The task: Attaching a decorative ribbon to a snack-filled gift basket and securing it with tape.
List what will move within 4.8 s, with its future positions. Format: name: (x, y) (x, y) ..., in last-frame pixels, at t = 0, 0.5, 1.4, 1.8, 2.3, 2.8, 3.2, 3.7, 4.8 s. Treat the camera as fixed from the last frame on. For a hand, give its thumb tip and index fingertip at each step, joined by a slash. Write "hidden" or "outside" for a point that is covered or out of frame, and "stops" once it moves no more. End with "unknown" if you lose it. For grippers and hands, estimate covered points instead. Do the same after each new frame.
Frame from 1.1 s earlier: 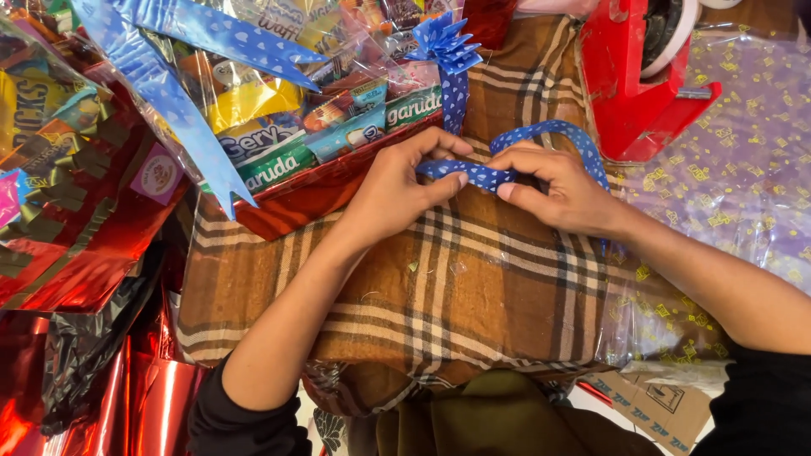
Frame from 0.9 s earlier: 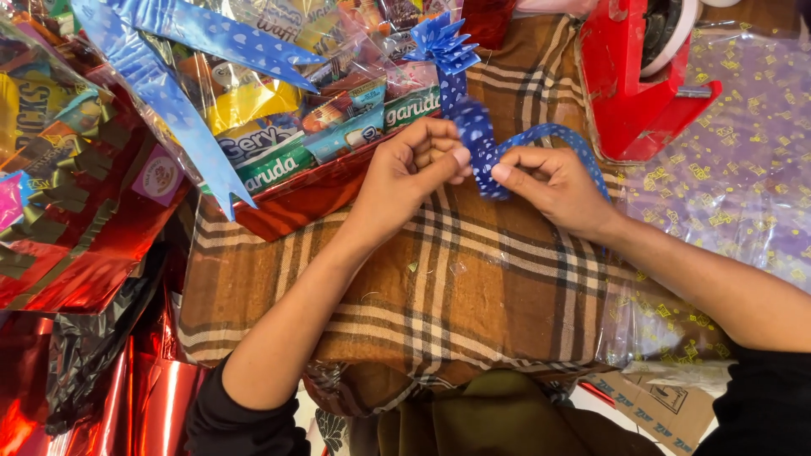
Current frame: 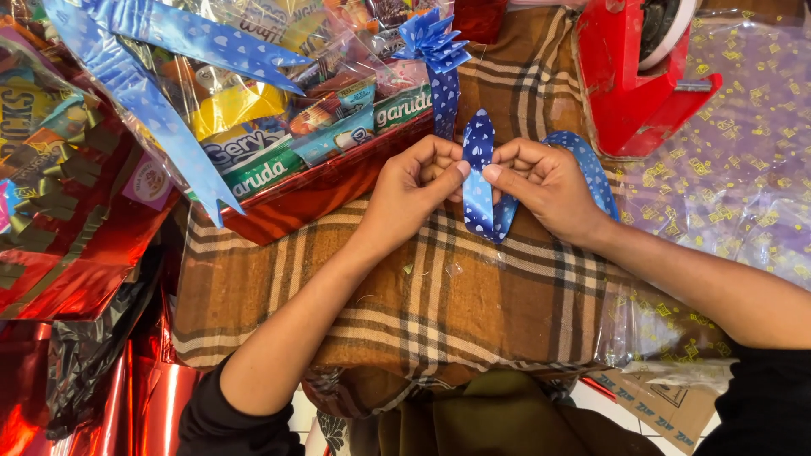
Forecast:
blue ribbon with white hearts: (479, 175) (473, 167) (482, 165) (473, 159) (484, 170) (491, 172) (497, 173) (497, 178) (498, 179)
left hand: (464, 169)/(467, 158) (458, 172)/(472, 167) (472, 172)/(483, 170) (463, 161)/(470, 153) (464, 171)/(472, 160) (472, 184)/(476, 169) (474, 181)/(478, 170) (474, 180)/(474, 176) (473, 175)/(472, 167)
right hand: (492, 171)/(489, 166) (479, 184)/(482, 162) (502, 164)/(498, 129) (495, 179)/(493, 157) (496, 174)/(487, 170) (494, 172)/(501, 151) (492, 178)/(498, 143) (491, 179)/(492, 153) (489, 181)/(494, 166)

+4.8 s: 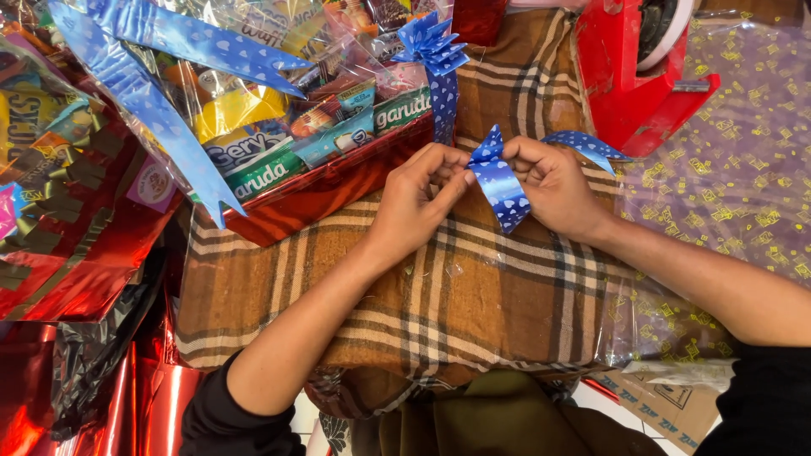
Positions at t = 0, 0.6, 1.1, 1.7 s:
blue ribbon with white hearts: (497, 177) (502, 182) (497, 181) (475, 167)
left hand: (472, 173)/(470, 165) (475, 179)/(469, 171) (473, 180)/(472, 175) (451, 163)/(451, 162)
right hand: (488, 179)/(492, 164) (485, 184)/(486, 167) (486, 181)/(486, 161) (482, 180)/(490, 191)

